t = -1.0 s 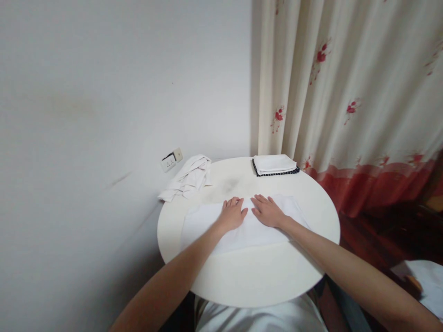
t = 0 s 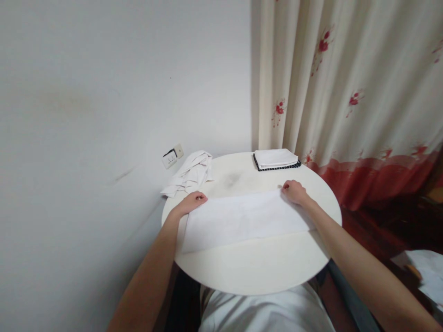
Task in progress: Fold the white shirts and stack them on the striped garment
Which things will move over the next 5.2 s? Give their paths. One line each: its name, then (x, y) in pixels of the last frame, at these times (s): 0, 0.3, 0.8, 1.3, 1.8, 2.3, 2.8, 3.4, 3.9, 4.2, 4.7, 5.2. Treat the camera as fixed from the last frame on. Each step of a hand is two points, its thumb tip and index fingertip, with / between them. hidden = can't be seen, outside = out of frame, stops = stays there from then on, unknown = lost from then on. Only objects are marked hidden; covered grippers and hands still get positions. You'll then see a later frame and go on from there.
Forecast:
folded white shirt: (246, 219) (246, 218) (250, 219) (250, 219) (250, 219) (250, 219) (250, 219) (250, 219) (250, 219) (255, 217) (260, 213) (272, 209)
left hand: (207, 200)/(206, 202) (208, 202)/(207, 201) (218, 200)/(217, 193) (247, 213)/(246, 200) (239, 207)/(238, 197) (243, 212)/(246, 203) (251, 218)/(251, 204) (211, 229)/(213, 214) (212, 211)/(214, 199) (245, 223)/(248, 210) (248, 225)/(251, 211) (270, 205)/(268, 193)
right hand: (283, 189)/(283, 189) (283, 189)/(281, 187) (279, 186)/(278, 182) (249, 208)/(246, 198) (265, 202)/(265, 192) (243, 219)/(243, 204) (282, 212)/(282, 199) (284, 212)/(283, 200) (303, 197)/(303, 191) (298, 199)/(302, 197) (299, 198)/(295, 196) (299, 174)/(291, 173)

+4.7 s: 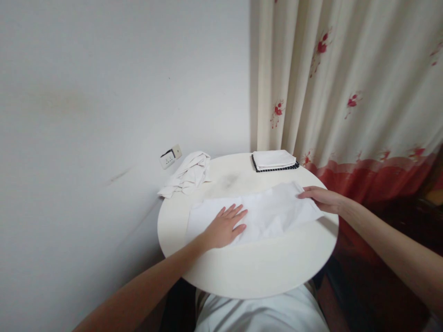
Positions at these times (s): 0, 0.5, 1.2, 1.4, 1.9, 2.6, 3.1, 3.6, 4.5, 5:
folded white shirt: (255, 216) (268, 212) (264, 205) (263, 204) (251, 214) (238, 219) (237, 218) (233, 221) (232, 219) (236, 218)
left hand: (245, 227)/(248, 213) (268, 207)/(266, 195) (280, 222)/(272, 205) (286, 227)/(274, 207) (236, 192)/(239, 189) (224, 215)/(217, 195) (216, 216)/(219, 203) (218, 214)/(215, 206) (215, 218)/(215, 208) (230, 213)/(229, 201)
right hand: (297, 200)/(292, 198) (296, 175)/(288, 175) (290, 175)/(283, 170) (289, 175)/(283, 170) (256, 184)/(253, 182) (222, 221)/(215, 211) (249, 193)/(248, 185) (247, 207)/(243, 197) (269, 236)/(246, 222) (264, 236)/(241, 228)

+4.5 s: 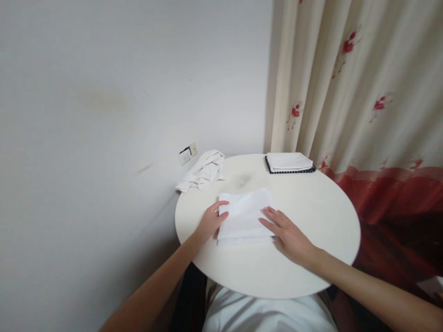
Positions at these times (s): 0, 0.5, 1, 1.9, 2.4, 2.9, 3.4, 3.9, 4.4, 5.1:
left hand: (229, 214)/(228, 204) (244, 211)/(243, 199) (244, 214)/(242, 201) unknown
right hand: (282, 237)/(259, 221) (277, 236)/(254, 226) (278, 200)/(271, 195) (264, 192)/(263, 192) (251, 214)/(249, 206) (265, 243)/(255, 224) (277, 237)/(260, 212) (282, 242)/(264, 229) (256, 229)/(248, 215) (269, 201)/(269, 196)

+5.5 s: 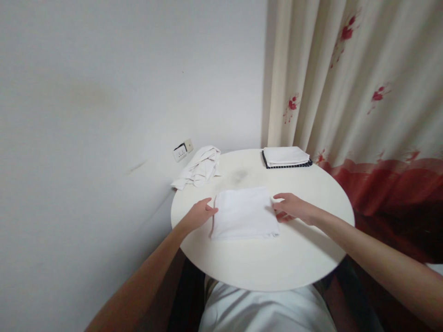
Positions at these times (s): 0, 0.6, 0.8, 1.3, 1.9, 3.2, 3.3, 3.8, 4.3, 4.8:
folded white shirt: (244, 214) (244, 215) (245, 214) (244, 212) (276, 165) (286, 150) stops
left hand: (216, 209)/(211, 199) (223, 212)/(213, 193) (225, 214)/(218, 191) (225, 206)/(219, 193) (260, 172)/(253, 154) (278, 145)/(277, 140) (282, 147)/(280, 143) (273, 147)/(273, 145) (262, 143)/(261, 140) (245, 178)/(245, 173)
right hand: (271, 206)/(272, 198) (264, 210)/(267, 211) (263, 210)/(266, 203) (260, 207)/(257, 203) (290, 168)/(290, 160) unknown

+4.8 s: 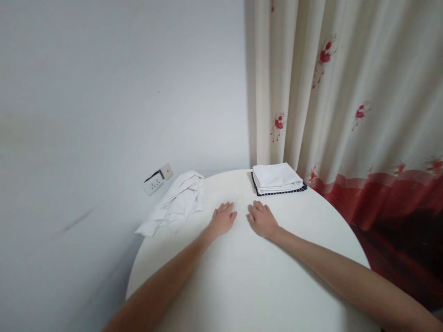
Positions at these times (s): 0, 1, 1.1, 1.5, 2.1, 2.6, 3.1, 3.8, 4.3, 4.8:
white collared shirt: (179, 199) (179, 199) (179, 199) (182, 200) (178, 195) (217, 203) (220, 203) (228, 199) (260, 221) (263, 241)
left hand: (235, 213)/(234, 204) (205, 204)/(209, 199) (187, 202)/(190, 195) (166, 213)/(156, 209) (176, 199)/(180, 187) (245, 240)/(254, 232) (217, 237)/(219, 205) (200, 193)/(208, 186) (264, 179)/(269, 174) (252, 196)/(255, 182)
right hand: (249, 215)/(249, 208) (255, 219)/(252, 213) (255, 219)/(253, 213) (254, 219)/(253, 214) (255, 219)/(253, 214) (259, 208)/(256, 202) (242, 233)/(238, 218) (258, 213)/(257, 213) (269, 287)/(267, 293) (282, 232)/(279, 228)

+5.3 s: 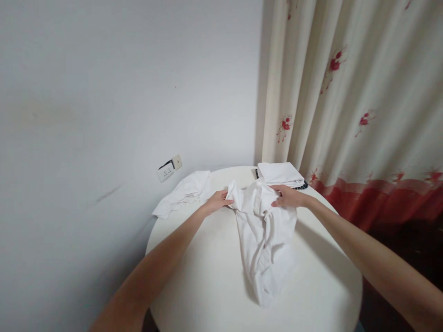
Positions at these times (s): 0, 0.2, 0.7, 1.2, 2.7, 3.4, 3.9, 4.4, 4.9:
white collared shirt: (264, 231) (267, 240) (273, 236) (245, 261) (218, 223) (218, 229) (218, 232) (221, 234) (224, 230)
left hand: (237, 203)/(235, 199) (240, 200)/(236, 201) (221, 172)/(220, 175) (182, 194)/(180, 194) unknown
right hand: (272, 205)/(264, 192) (282, 211)/(274, 196) (307, 212)/(298, 193) (310, 261)/(293, 246) (244, 155)/(245, 148) (217, 214)/(220, 204) (259, 188)/(253, 190) (308, 207)/(298, 202) (270, 262)/(260, 245)

